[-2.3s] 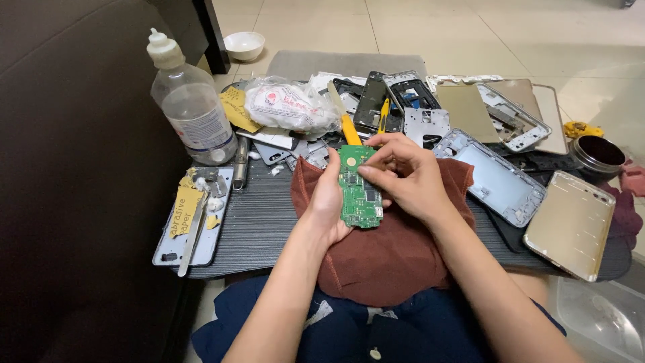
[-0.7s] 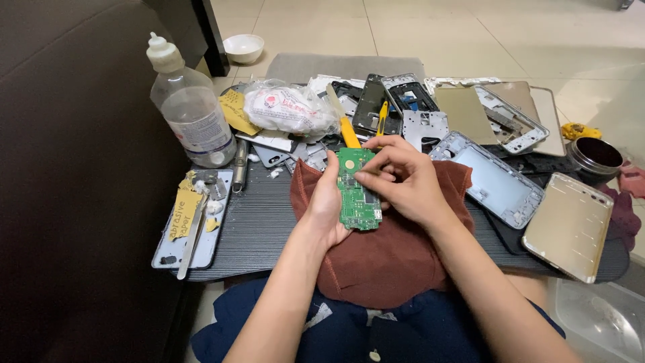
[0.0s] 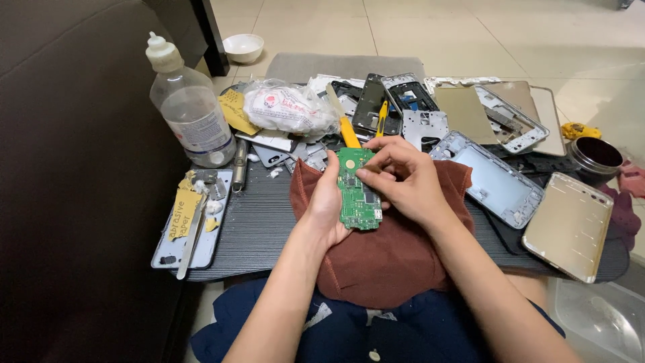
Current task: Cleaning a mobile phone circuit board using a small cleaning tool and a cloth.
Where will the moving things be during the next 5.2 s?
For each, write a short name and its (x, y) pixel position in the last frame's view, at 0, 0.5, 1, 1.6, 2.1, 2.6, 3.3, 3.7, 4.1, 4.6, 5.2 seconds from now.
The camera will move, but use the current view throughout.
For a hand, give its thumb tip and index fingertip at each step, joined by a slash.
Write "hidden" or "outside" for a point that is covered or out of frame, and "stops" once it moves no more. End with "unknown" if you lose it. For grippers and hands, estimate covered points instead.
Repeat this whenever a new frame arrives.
small tan scrap of abrasive paper: (369, 171) (369, 171) (365, 170) (360, 169) (358, 167) (354, 174) (358, 168) (356, 171) (357, 171) (355, 172) (361, 169)
right hand: (363, 173)/(366, 168) (363, 173)/(364, 169) (374, 152)/(379, 150) (359, 171)/(362, 162) (370, 159)/(372, 155) (364, 170)/(366, 164) (369, 163)/(372, 159) (367, 167)/(369, 162) (368, 163)/(371, 160) (367, 169)/(367, 164) (370, 163)/(373, 161)

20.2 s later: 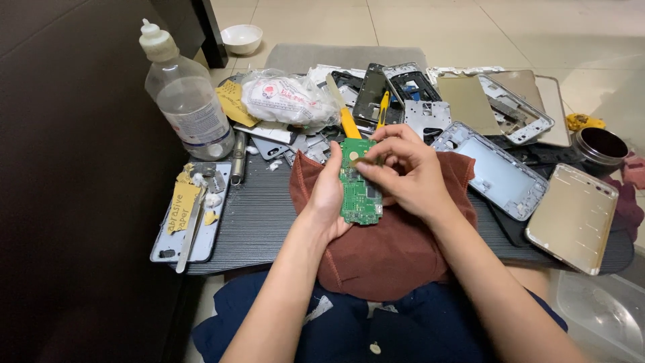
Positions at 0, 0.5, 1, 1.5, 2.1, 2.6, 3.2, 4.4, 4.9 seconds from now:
small tan scrap of abrasive paper: (361, 162) (363, 158) (360, 162) (353, 168) (356, 167) (353, 168) (353, 167) (350, 169) (362, 157)

